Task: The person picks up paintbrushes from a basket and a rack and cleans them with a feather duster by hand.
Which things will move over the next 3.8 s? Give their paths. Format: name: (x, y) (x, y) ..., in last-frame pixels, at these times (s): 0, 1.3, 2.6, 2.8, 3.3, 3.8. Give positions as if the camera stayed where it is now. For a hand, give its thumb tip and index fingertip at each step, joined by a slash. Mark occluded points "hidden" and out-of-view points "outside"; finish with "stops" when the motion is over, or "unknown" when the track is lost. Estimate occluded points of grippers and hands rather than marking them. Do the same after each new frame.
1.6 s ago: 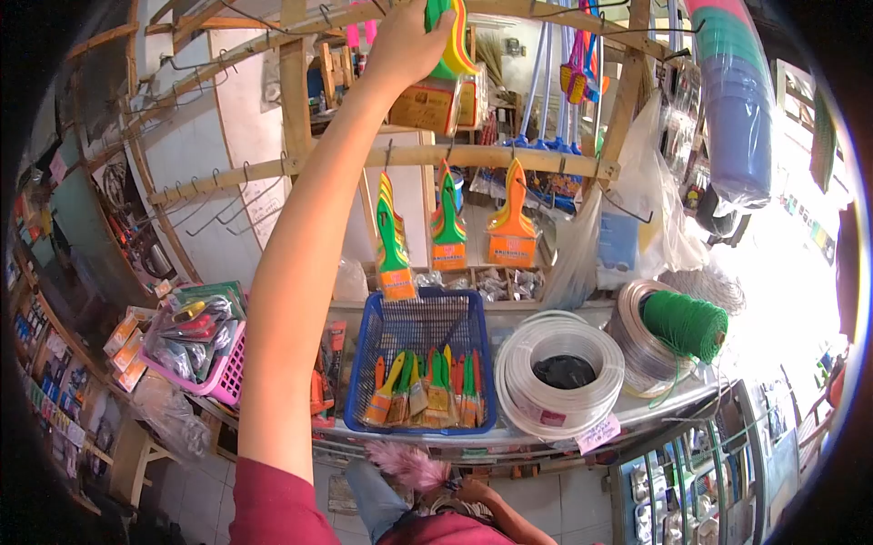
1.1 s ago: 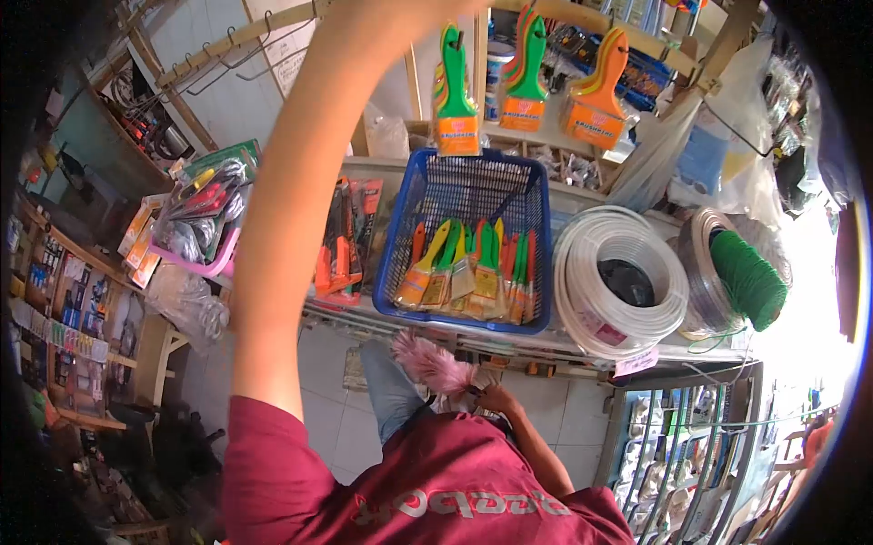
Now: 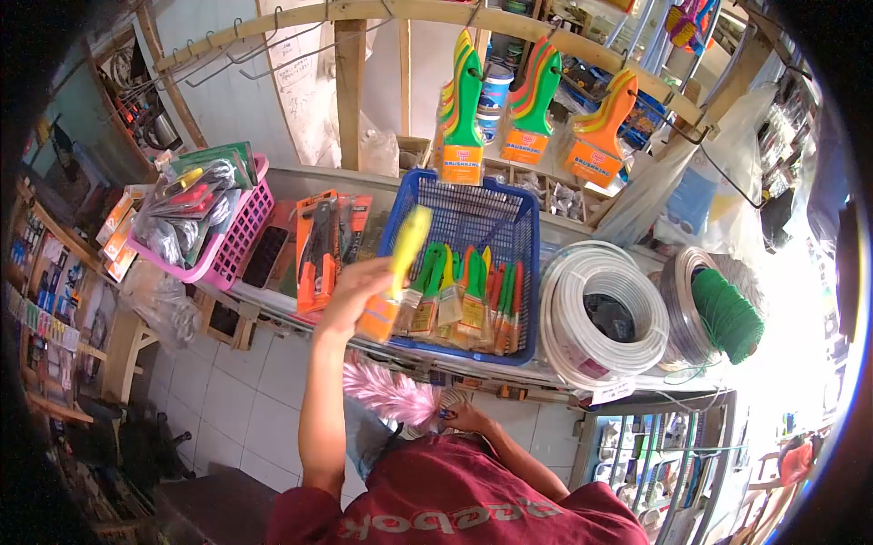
pink feather duster: (396, 395) (343, 398) (323, 378) (318, 399) (332, 359) (320, 341)
yellow-handled paintbrush: (396, 277) (259, 384) (260, 405) (231, 403) (257, 395) (280, 392)
left hand: (394, 275)/(403, 258) (292, 408)/(281, 381) (261, 418)/(248, 400) (256, 422)/(244, 404) (254, 405)/(254, 390) (278, 403)/(289, 392)
right hand: (440, 423)/(447, 417) (401, 425)/(405, 416) (375, 415)/(380, 404) (375, 413)/(377, 402) (371, 404)/(370, 396) (371, 398)/(368, 386)

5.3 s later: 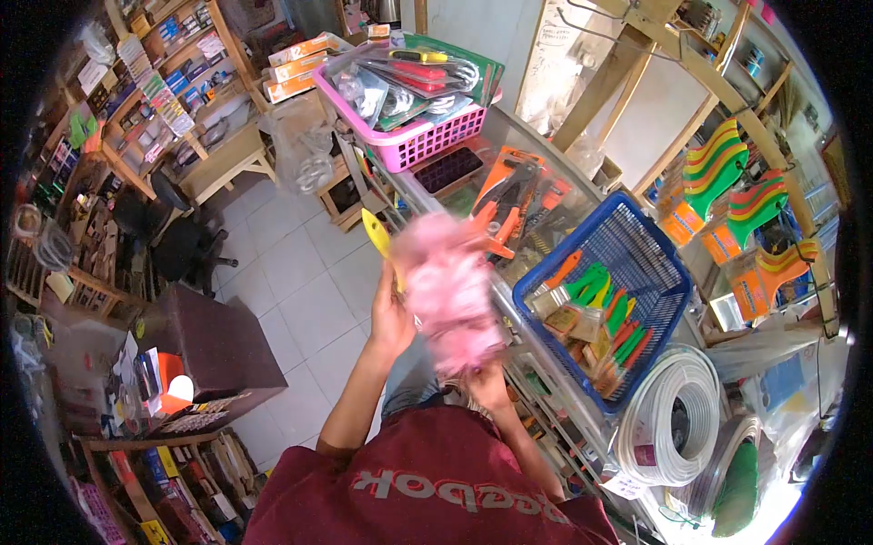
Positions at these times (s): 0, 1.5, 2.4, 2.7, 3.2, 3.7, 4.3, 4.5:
pink feather duster: (450, 297) (417, 299) (466, 283) (457, 291) (467, 292) (451, 309) (458, 312) (435, 325)
yellow-handled paintbrush: (386, 249) hidden (422, 291) (422, 275) (434, 288) (406, 246) (406, 255) (401, 252)
left hand: (383, 264)/(411, 247) (410, 292)/(433, 282) (411, 297)/(429, 283) (422, 293)/(432, 279) (431, 290)/(446, 273) (420, 285)/(427, 264) (391, 264)/(424, 241) (401, 248)/(430, 230)
right hand: (464, 365)/(466, 350) (459, 370)/(462, 361) (465, 369)/(470, 360) (467, 370)/(470, 367) (472, 370)/(475, 359) (473, 384)/(476, 377) stops

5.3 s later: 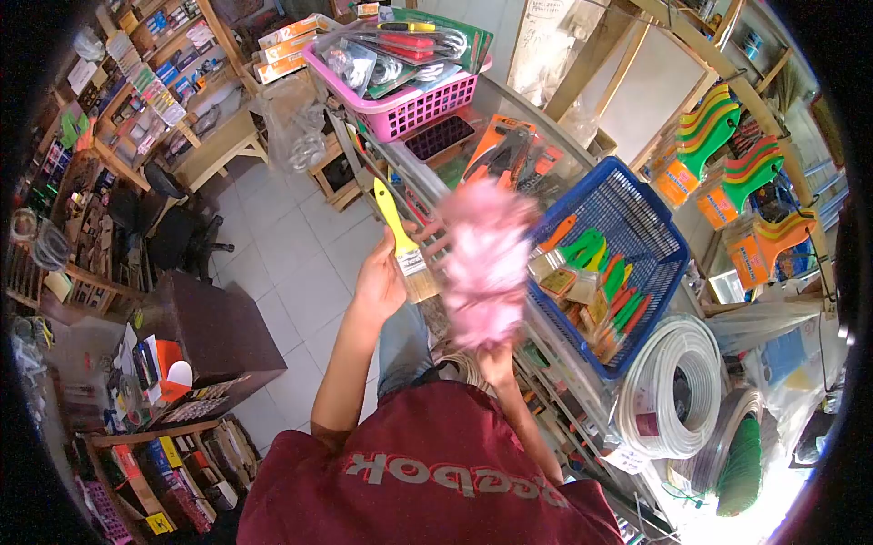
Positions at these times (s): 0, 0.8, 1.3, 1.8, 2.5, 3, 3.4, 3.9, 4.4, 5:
pink feather duster: (484, 268) (454, 248) (423, 272) (463, 256) (438, 269) (433, 273) (442, 260) (422, 273) (416, 264) (434, 272)
yellow-handled paintbrush: (404, 244) (404, 245) (389, 192) (399, 240) (384, 218) (373, 215) (387, 247) (383, 202) (386, 225) (391, 253)
left hand: (385, 228)/(415, 224) (388, 234)/(418, 228) (406, 239)/(423, 227) (395, 235)/(398, 223) (387, 236)/(401, 227) (388, 239)/(396, 225) (371, 239)/(391, 223) (391, 239)/(406, 226) (401, 250)/(421, 242) (356, 245)/(413, 219)
right hand: (468, 338)/(470, 326) (463, 337)/(469, 338) (461, 341)/(466, 337) (462, 338)/(467, 335) (464, 340)/(468, 333) (451, 345)/(460, 341) (462, 338)/(470, 339) (465, 338)/(471, 335) (448, 334)/(453, 329) (455, 346)/(454, 338)

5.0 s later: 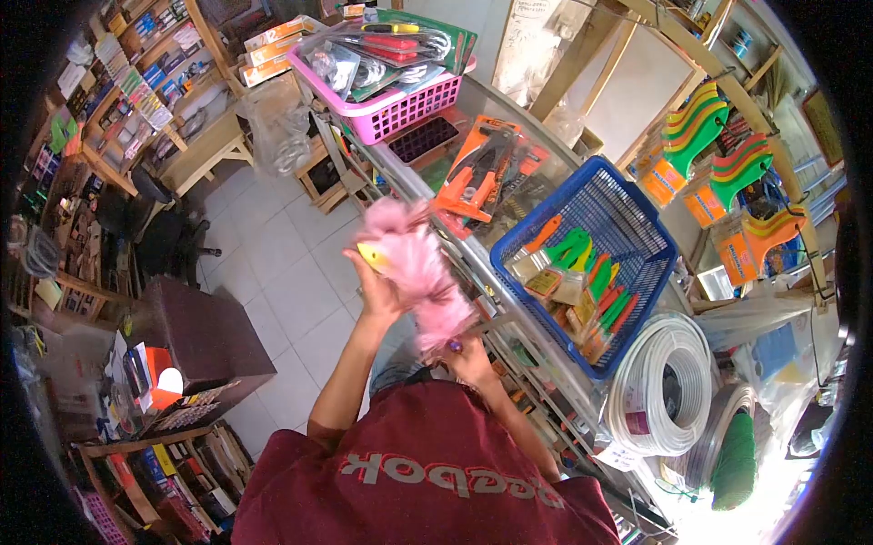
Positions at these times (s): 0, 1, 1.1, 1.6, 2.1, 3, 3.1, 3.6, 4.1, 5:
pink feather duster: (419, 275) (440, 290) (407, 324) (429, 316) (437, 317) (452, 337) (452, 339) (466, 340) (485, 347) (474, 348)
yellow-handled paintbrush: (375, 258) (352, 229) (359, 220) (482, 154) hidden hidden hidden hidden hidden hidden
left hand: (339, 250)/(397, 223) (303, 203)/(357, 173) (311, 195)/(368, 166) (482, 88)/(503, 93) unknown
right hand: (442, 348)/(440, 341) (443, 375)/(438, 358) (441, 378)/(441, 353) (468, 372)/(472, 370) (473, 378)/(478, 374) (482, 391)/(486, 389) (481, 394)/(485, 392) (484, 396)/(487, 393) (495, 400)/(500, 395) (480, 406)/(486, 406)

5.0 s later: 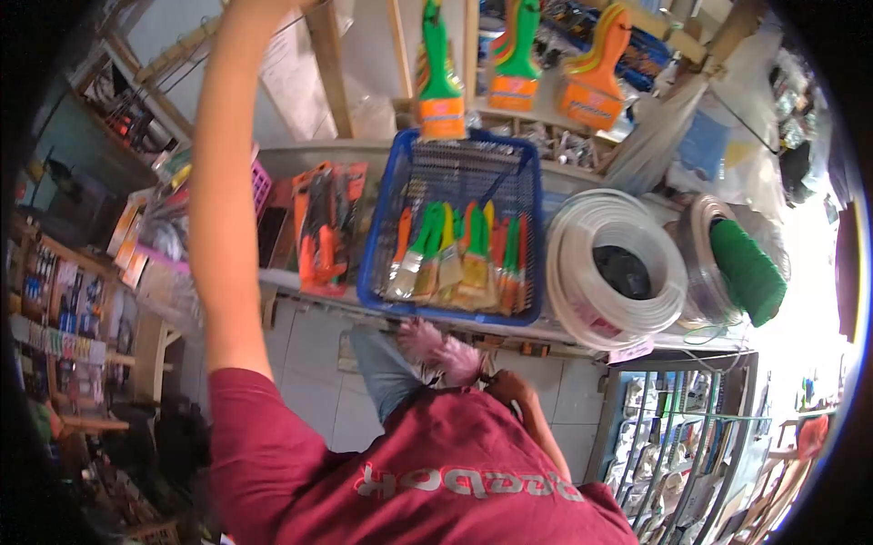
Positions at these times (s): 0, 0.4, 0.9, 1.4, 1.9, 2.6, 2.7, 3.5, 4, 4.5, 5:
pink feather duster: (442, 353) (415, 370) (419, 362) (401, 329) (362, 337) (361, 289) (393, 301) (398, 279) (392, 274) (357, 316) (360, 329)
small green-handled paintbrush: (416, 252) (420, 241) (429, 244) (315, 283) (259, 325) (283, 310) (287, 307) (296, 308) (295, 314) (290, 317) (274, 293)
left hand: outside (428, 284)/(416, 256) (400, 267)/(404, 249) (292, 319)/(301, 284) (252, 366)/(248, 334) (264, 338)/(259, 305) (271, 341)/(266, 307) (276, 347)/(270, 310) (276, 350)/(272, 310) (277, 351)/(271, 311) (282, 352)/(271, 321)
right hand: (484, 393)/(491, 388) (463, 388)/(469, 383) (462, 387)/(458, 377) (445, 378)/(441, 362) (402, 375)/(397, 365) (404, 367)/(398, 357) (405, 370)/(399, 361) (409, 361)/(401, 353) (411, 366)/(403, 350) (402, 368)/(396, 350) (403, 368)/(393, 352)

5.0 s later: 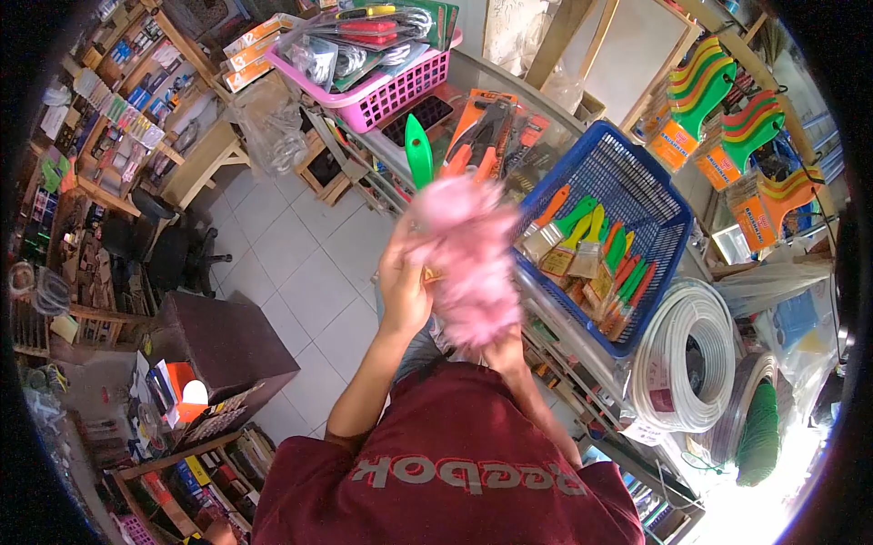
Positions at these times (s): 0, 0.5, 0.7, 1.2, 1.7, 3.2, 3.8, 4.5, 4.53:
pink feather duster: (467, 262) (536, 226) (500, 231) (445, 252) (566, 201) (584, 160) (316, 189) (242, 283) (249, 263)
small green-handled paintbrush: (421, 174) (432, 218) (442, 222) (469, 184) (456, 248) (460, 312) (215, 322) (182, 338) (181, 328)
left hand: (416, 237)/(416, 198) (416, 242)/(421, 211) (423, 251)/(425, 217) (424, 263)/(435, 234) (440, 266)/(450, 233) (449, 337)/(461, 300) (208, 337)/(224, 310) (168, 329)/(185, 297) (169, 329)/(187, 297)
right hand: (482, 323)/(483, 303) (494, 319)/(497, 299) (493, 317)/(493, 302) (495, 317)/(497, 297) (540, 337)/(542, 331) (485, 288)/(480, 265) (318, 316)/(316, 304) (284, 318)/(283, 312) (282, 314)/(282, 312)

